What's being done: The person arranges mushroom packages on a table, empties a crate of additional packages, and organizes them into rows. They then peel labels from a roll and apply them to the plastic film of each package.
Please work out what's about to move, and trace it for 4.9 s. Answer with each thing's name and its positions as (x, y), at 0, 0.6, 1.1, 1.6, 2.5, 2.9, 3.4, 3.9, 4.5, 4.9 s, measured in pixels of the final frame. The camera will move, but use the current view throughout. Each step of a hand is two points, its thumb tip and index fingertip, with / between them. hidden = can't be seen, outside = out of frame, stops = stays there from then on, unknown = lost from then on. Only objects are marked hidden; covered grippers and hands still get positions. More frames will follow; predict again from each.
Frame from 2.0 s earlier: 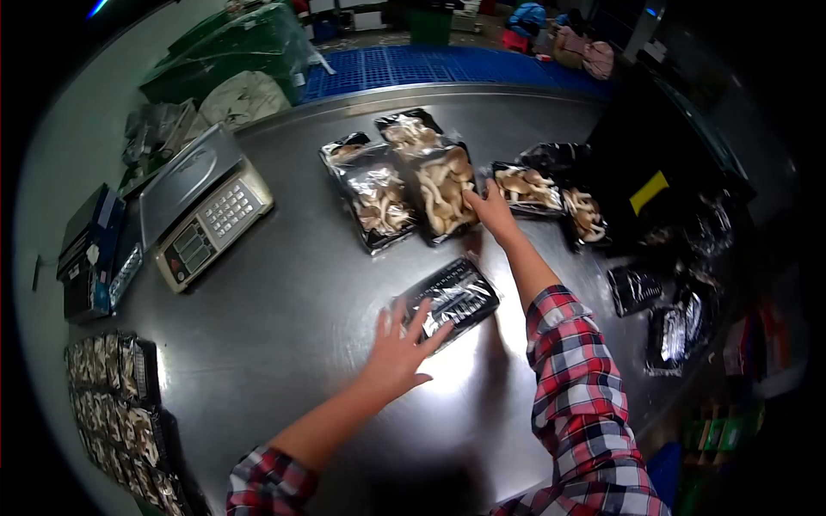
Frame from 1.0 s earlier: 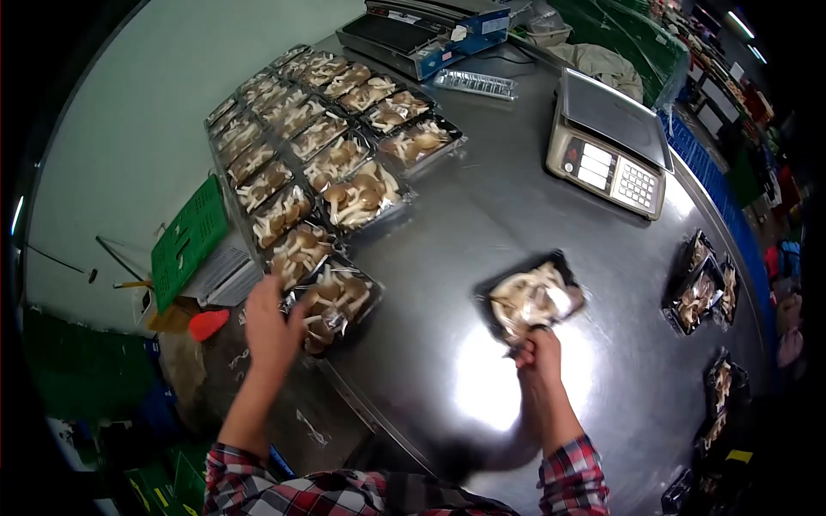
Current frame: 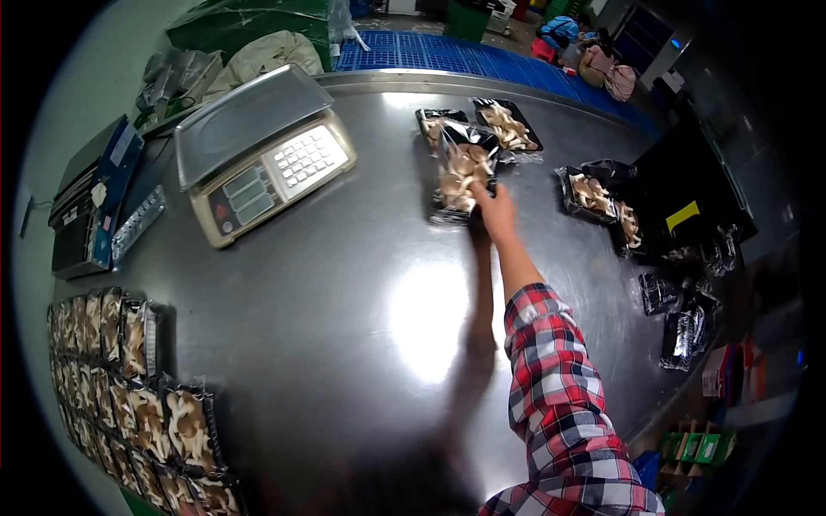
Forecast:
wrapped black mushroom tray: (465, 174) (362, 220) (257, 291) (163, 335) stops
wrapped black mushroom tray: (439, 129) (439, 129) (439, 129) (439, 129) (439, 129) (439, 129) (441, 139) (436, 284) (301, 394) (244, 437)
wrapped black mushroom tray: (507, 126) (500, 122) (466, 277) (460, 275) (348, 447) (279, 502) (262, 512) stops
wrapped black mushroom tray: hidden hidden (499, 130) (499, 130) (499, 130) (499, 130) (499, 130) (499, 131) (453, 236) (240, 311)
left hand: (236, 507)/(197, 494) (349, 237)/(331, 252) (227, 310)/(229, 321) (122, 314)/(111, 301) (164, 451)/(144, 427) outside/(261, 501) (273, 497)/(245, 473) (481, 239)/(457, 210) (334, 333)/(311, 324) (294, 474)/(262, 449)
right hand: (476, 187)/(489, 191) (514, 135)/(510, 143) (515, 312)/(519, 330) (490, 265)/(487, 268) (367, 456)/(379, 465) outside (447, 157)/(448, 165) (531, 136)/(546, 142) (479, 260)/(486, 271) (260, 345)/(268, 342)

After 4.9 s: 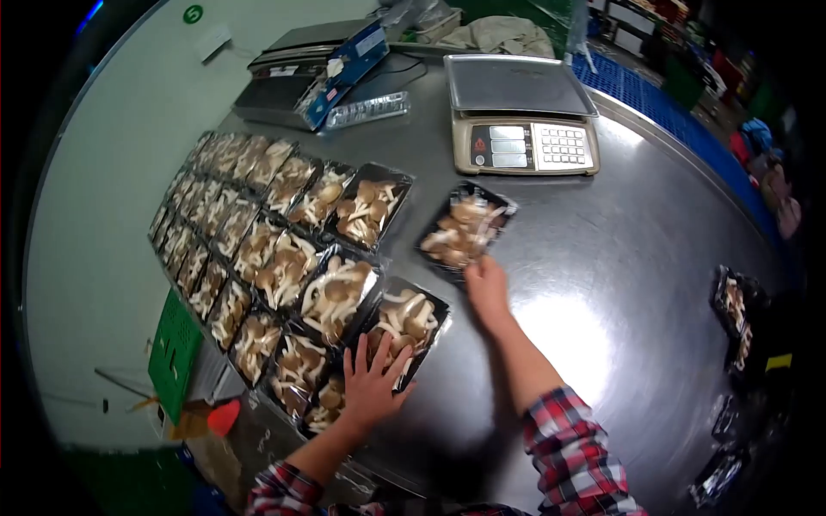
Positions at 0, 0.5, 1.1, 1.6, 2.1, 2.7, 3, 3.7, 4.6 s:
wrapped black mushroom tray: (466, 230) (418, 231) stops
wrapped black mushroom tray: (741, 348) (741, 348) (741, 348) (741, 348) (743, 352) (648, 426) (650, 426) (439, 370) (451, 362)
wrapped black mushroom tray: (727, 419) (727, 419) (727, 419) (706, 425) (704, 418) (599, 459) (599, 457) (396, 434) (392, 453)
left hand: (413, 385)/(407, 348) (395, 369)/(381, 335) (508, 461)/(496, 444) (672, 467)/(692, 434) (692, 451)/(715, 426) (574, 477)/(574, 462) (600, 492)/(620, 454) (417, 473)/(404, 444) (469, 432)/(457, 407)
right hand: (471, 265)/(475, 267) (432, 316)/(438, 303) (729, 443)/(730, 439) (726, 423)/(723, 408) (731, 374)/(731, 373) (686, 431)/(682, 433) (674, 413)/(668, 420) (470, 362)/(473, 371) (713, 302)/(714, 303)

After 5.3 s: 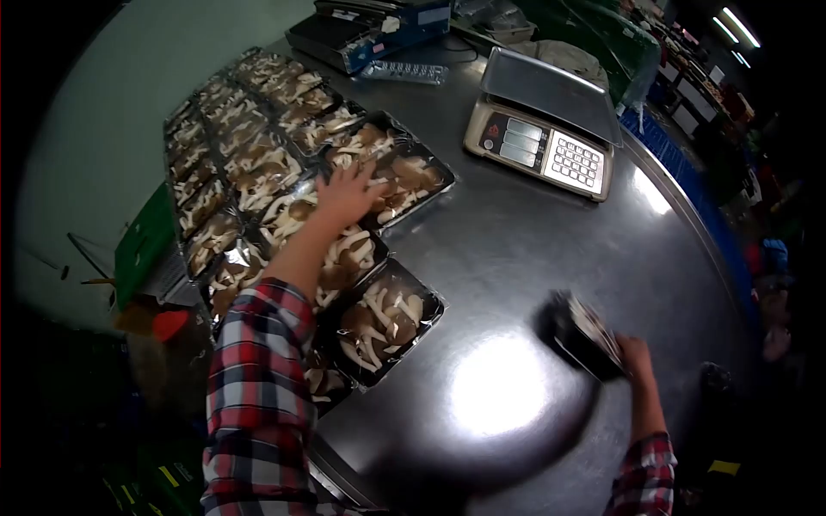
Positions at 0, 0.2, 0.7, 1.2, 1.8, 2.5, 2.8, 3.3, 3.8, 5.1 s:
wrapped black mushroom tray: (587, 335) (513, 255) (459, 247) (455, 233) stops
wrapped black mushroom tray: (716, 383) (716, 383) (716, 383) (716, 383) (711, 371) (453, 490) (358, 444) (401, 480) hidden (371, 502)
wrapped black mushroom tray: outside outside outside outside outside outside outside outside outside (634, 499)
left hand: (386, 186)/(373, 162) (370, 200)/(364, 173) (370, 202)/(366, 174) (428, 243)/(433, 206) (428, 419)/(431, 384) (432, 482)/(427, 455) (361, 451)/(367, 430) (404, 491)/(392, 461) outside outside
right hand: (614, 346)/(617, 346) (570, 250)/(572, 267) (461, 299)/(466, 299) (546, 303)/(541, 305) (714, 388)/(720, 374) outside (346, 492)/(333, 478) outside outside (626, 509)/(619, 507)

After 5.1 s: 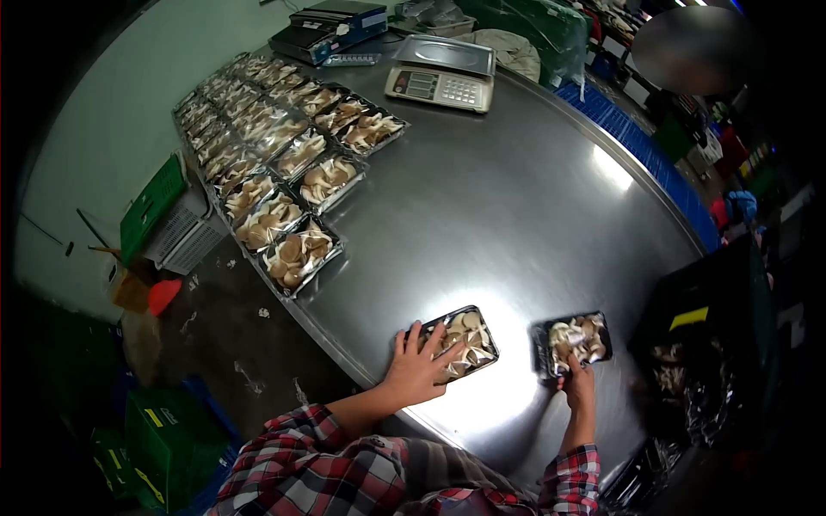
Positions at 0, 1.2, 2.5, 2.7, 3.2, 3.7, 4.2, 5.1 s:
wrapped black mushroom tray: (454, 344) (348, 203) stops
wrapped black mushroom tray: (576, 342) (420, 151) hidden hidden hidden hidden (386, 153) (386, 153)
wrapped black mushroom tray: hidden hidden (566, 439) (539, 401) (530, 392) (399, 345) (318, 270) (322, 264)
wrapped black mushroom tray: hidden hidden (583, 472) (556, 457) (588, 444) (540, 414) (570, 413) (538, 370)
left hand: (445, 384)/(465, 346) (414, 170)/(421, 140) (451, 385)/(455, 367) (477, 385)/(467, 362) (508, 371)/(495, 366) (365, 328)/(357, 325) (342, 304)/(343, 283) (338, 291)/(345, 267)
right hand: (571, 354)/(564, 357) (589, 358)/(585, 363) (574, 469)/(589, 469) (536, 459)/(567, 443) (566, 450)/(588, 450) (550, 416)/(579, 388) (583, 406)/(593, 403) (539, 309)/(549, 306)

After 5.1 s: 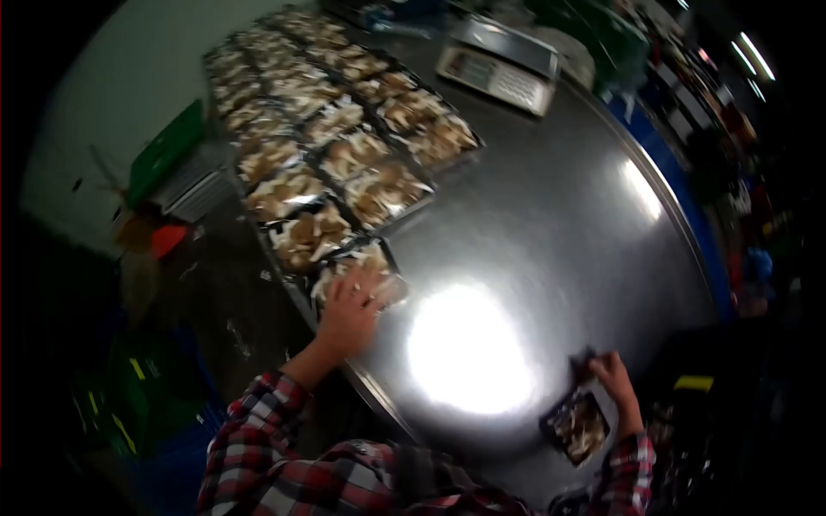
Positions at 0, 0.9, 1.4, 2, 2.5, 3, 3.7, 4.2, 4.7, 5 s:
wrapped black mushroom tray: (357, 280) (391, 313) (391, 313) (391, 313) (391, 313) (372, 316) (378, 321) stops
wrapped black mushroom tray: (577, 427) (599, 438) (598, 425) (476, 238) (488, 242) (469, 255) stops
wrapped black mushroom tray: hidden (594, 510) (582, 514) (630, 487) (599, 251) (515, 180) stops
left hand: (370, 314)/(386, 286) (567, 444)/(620, 437) (588, 431)/(623, 418) (455, 270)/(483, 221) (475, 305)/(486, 246) (457, 332)/(458, 280) (446, 281)/(441, 227) (456, 280)/(440, 239) (689, 404)/(708, 371) (747, 396)/(753, 380)
right hand: (593, 363)/(601, 359) outside/(609, 503) outside (619, 492)/(618, 490) (596, 276)/(600, 281) (549, 188)/(554, 197) (438, 166)/(439, 147) (522, 338)/(526, 315) outside unknown

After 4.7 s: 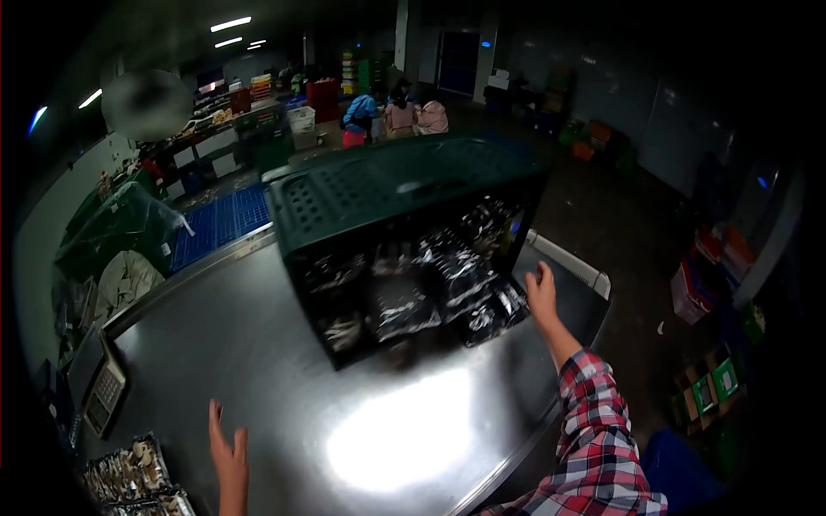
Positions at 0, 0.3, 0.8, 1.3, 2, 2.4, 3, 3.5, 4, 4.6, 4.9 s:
dark green plastic crate: (407, 239) (397, 234) (379, 242) (356, 223) stops
wrapped black mushroom tray: hidden hidden hidden (328, 382) (320, 435) outside outside outside outside stops
wrapped black mushroom tray: hidden hidden hidden (397, 405) (397, 405) (377, 426) (283, 509) outside (181, 514) stops
wrapped black mushroom tray: hidden hidden hidden hidden (287, 387) (287, 387) (287, 387) (287, 387) (284, 388) (224, 438) (175, 451)
left hand: (237, 429)/(213, 401) (295, 278)/(274, 273) (237, 249)/(229, 250) (241, 246)/(234, 256) (306, 446)/(278, 446) outside outside outside outside (229, 452)/(203, 426) (192, 467)/(177, 442)
right hand: (528, 275)/(539, 263) (531, 203)/(531, 210) (527, 245)/(513, 237) (491, 214)/(488, 223) (454, 385)/(462, 364) (391, 429)/(386, 417) (304, 502)/(316, 483) (216, 510)/(218, 506) (289, 415)/(288, 371) (238, 465)/(242, 463) (197, 469)/(201, 473)

